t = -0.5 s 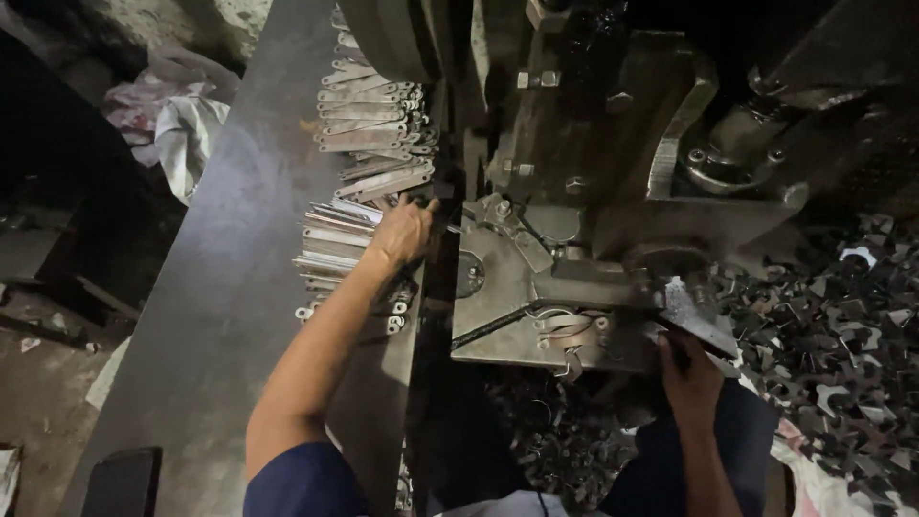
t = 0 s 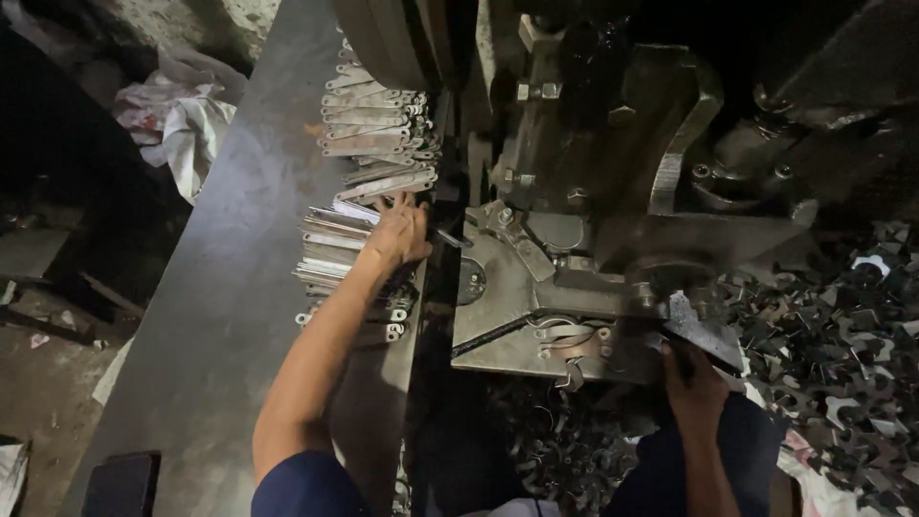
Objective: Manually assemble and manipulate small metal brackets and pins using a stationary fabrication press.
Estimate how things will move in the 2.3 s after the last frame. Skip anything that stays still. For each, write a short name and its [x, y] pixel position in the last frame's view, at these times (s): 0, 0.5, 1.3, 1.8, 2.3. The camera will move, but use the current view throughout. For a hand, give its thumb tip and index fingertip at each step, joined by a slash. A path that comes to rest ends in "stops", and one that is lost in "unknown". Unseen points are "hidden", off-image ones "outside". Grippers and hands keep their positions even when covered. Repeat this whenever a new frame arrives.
bunch of flat metal strips with holes: [346, 251] [367, 262] [351, 273] [353, 288] [354, 327]
left hand: [426, 247]/[421, 206] [369, 203]/[356, 185] [359, 253]/[346, 223] [386, 335]/[353, 283] [400, 364]/[361, 308]

